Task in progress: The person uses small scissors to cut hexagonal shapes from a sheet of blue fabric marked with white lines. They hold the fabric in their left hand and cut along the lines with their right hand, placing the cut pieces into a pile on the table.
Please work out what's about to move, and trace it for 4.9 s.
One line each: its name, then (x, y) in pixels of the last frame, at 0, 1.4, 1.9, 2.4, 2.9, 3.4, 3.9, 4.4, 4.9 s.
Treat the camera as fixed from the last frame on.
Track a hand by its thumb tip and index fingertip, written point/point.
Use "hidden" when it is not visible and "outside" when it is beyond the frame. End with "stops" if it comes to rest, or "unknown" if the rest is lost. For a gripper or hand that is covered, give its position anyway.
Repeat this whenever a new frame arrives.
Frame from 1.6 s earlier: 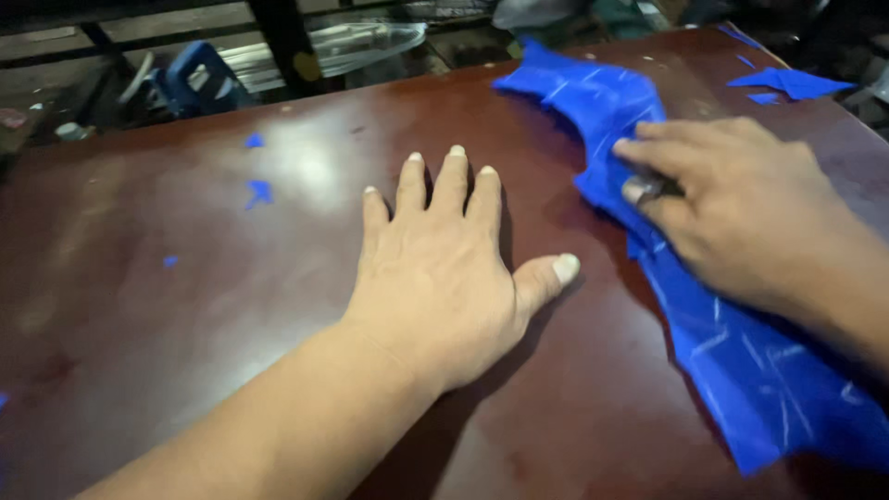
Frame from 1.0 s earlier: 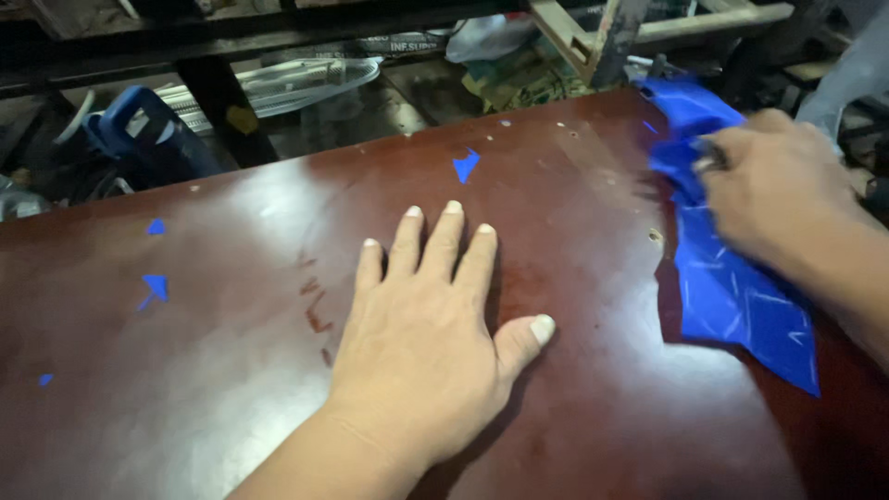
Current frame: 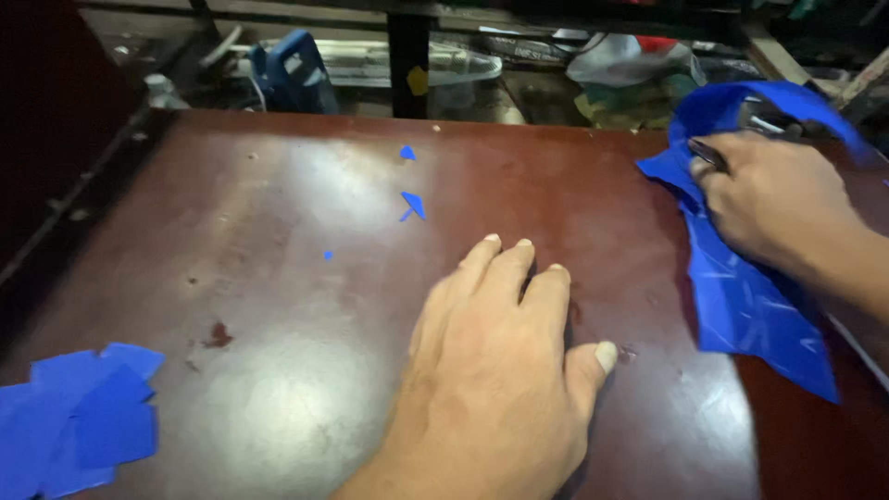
long blue fabric sheet with white markings: (725, 257) hidden (639, 368) (617, 338) (604, 328) (593, 315) (619, 324) (601, 328) (575, 330)
small black scissors: (708, 156) hidden (746, 475) (714, 444) (622, 475) (631, 466) (653, 476) outside (569, 498)
left hand: (604, 360)/(556, 298) (655, 377)/(622, 291) (473, 273)/(487, 264) (413, 248)/(410, 246) (475, 290)/(454, 278) (439, 309)/(395, 302) (458, 320)/(440, 322) (479, 284)/(455, 297) (471, 286)/(442, 294)

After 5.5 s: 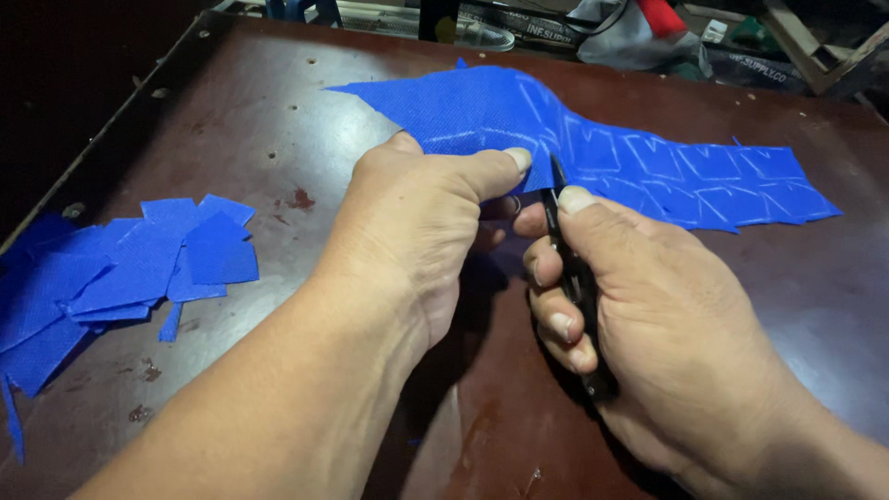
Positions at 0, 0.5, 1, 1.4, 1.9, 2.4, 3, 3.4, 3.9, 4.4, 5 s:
long blue fabric sheet with white markings: (583, 160) (583, 155) (584, 158) (581, 154) (579, 156) (577, 153) (576, 148) (576, 150) (577, 152) (575, 167) (631, 209)
small black scissors: (576, 278) (574, 274) (571, 274) (572, 275) (575, 272) (579, 270) (578, 266) (581, 265) (582, 263) (603, 281) (575, 224)
left hand: (527, 158)/(477, 152) (525, 154)/(469, 155) (529, 156)/(469, 156) (524, 157)/(457, 167) (534, 172)/(481, 166) (531, 171)/(478, 156) (529, 175)/(468, 165) (520, 164)/(476, 163) (518, 155)/(477, 170) (491, 168)/(465, 158) (471, 218)/(470, 198)
right hand: (564, 191)/(523, 224) (559, 186)/(529, 220) (560, 191)/(523, 226) (558, 193)/(523, 226) (557, 187)/(550, 259) (558, 186)/(527, 224) (555, 182)/(554, 243) (559, 179)/(548, 229) (560, 175)/(559, 246) (580, 204)/(528, 244) (562, 218)/(554, 249)

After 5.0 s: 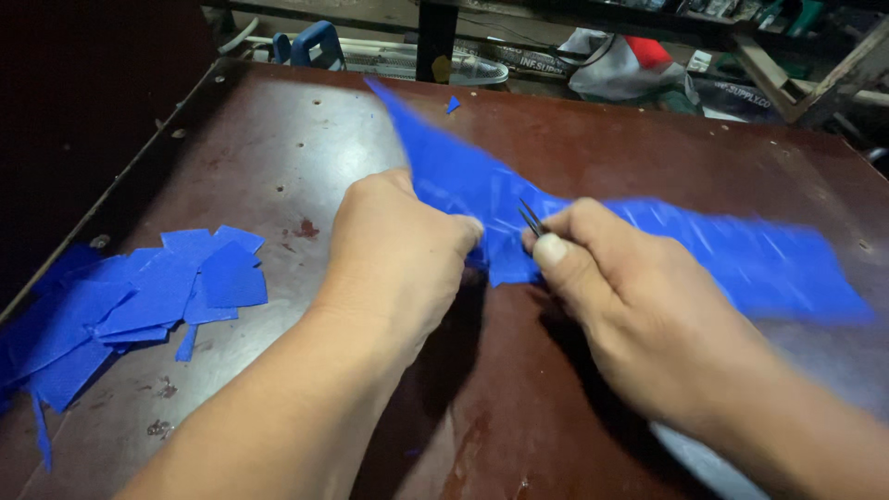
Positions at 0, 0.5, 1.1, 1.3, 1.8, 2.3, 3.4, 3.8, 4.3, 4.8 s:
long blue fabric sheet with white markings: (604, 233) (582, 335) (590, 347) (590, 356) (583, 377) (564, 383) stops
small black scissors: (556, 247) (588, 269) (606, 293) (596, 295) (590, 291) (562, 316) (549, 291) (549, 293) (554, 286) (554, 287)
left hand: (461, 243)/(461, 225) (468, 202)/(469, 210) (473, 219)/(476, 228) (479, 212)/(479, 212) (478, 202)/(469, 197) (474, 197)/(461, 189) (475, 197)/(467, 196) (481, 202)/(467, 195) (497, 218)/(486, 208) (489, 241)/(468, 233)
right hand: (543, 243)/(538, 270) (572, 197)/(543, 227) (611, 227)/(561, 240) (591, 227)/(546, 231) (574, 223)/(526, 242) (545, 247)/(492, 283) (527, 219)/(498, 252) (528, 219)/(499, 254) (531, 217)/(527, 266) (525, 218)/(525, 286)

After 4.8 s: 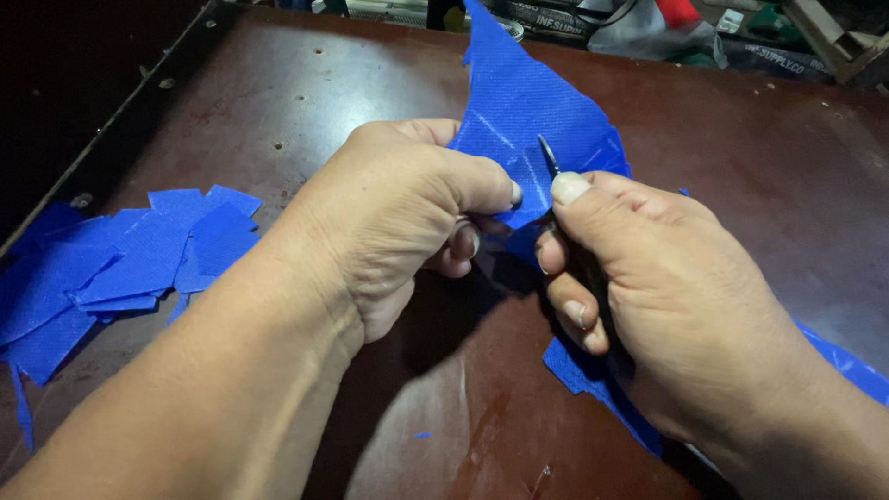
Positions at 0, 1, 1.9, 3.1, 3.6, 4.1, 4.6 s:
long blue fabric sheet with white markings: (590, 368) (602, 370) (607, 361) (608, 361) (776, 296) (769, 275) (732, 278)
small black scissors: (583, 257) (588, 257) (578, 241) (590, 229) (604, 210) (614, 189) (616, 187)
small blue fabric cutout: hidden hidden hidden hidden (476, 132) (486, 129) (474, 98)
left hand: (512, 203)/(488, 193) (527, 161)/(504, 184) (513, 165)/(508, 184) (516, 177)/(502, 187) (489, 138)/(468, 120) (478, 141)/(463, 111) (478, 110)/(437, 122)
right hand: (552, 179)/(551, 256) (555, 190)/(566, 251) (545, 160)/(545, 242) (563, 153)/(563, 199) (563, 219)/(578, 197) (586, 205)/(587, 155) (596, 195)/(596, 165)

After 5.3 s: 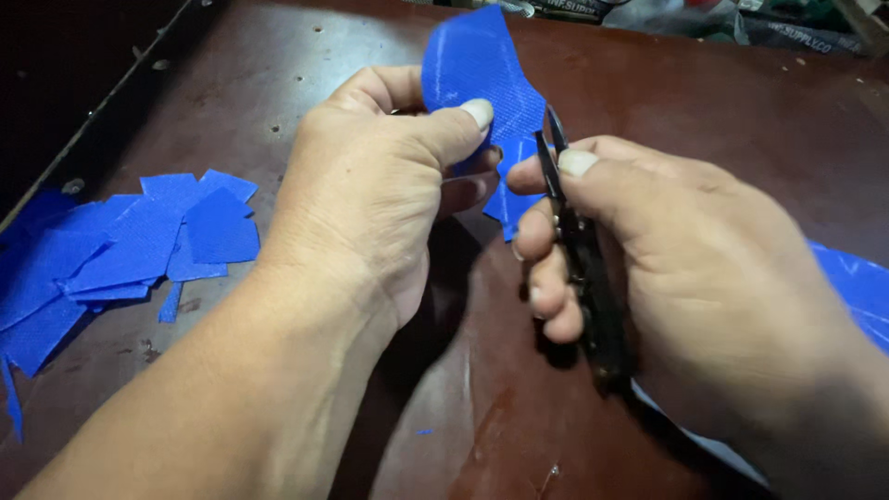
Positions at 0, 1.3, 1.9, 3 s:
small blue fabric cutout: (479, 86) (493, 110) (492, 114) (495, 126)
left hand: (489, 107)/(459, 98) (509, 112)/(485, 126) (505, 116)/(484, 131) (524, 129)/(500, 155)
right hand: (572, 162)/(511, 184) (577, 176)/(533, 219) (581, 168)/(525, 196) (571, 175)/(530, 211)

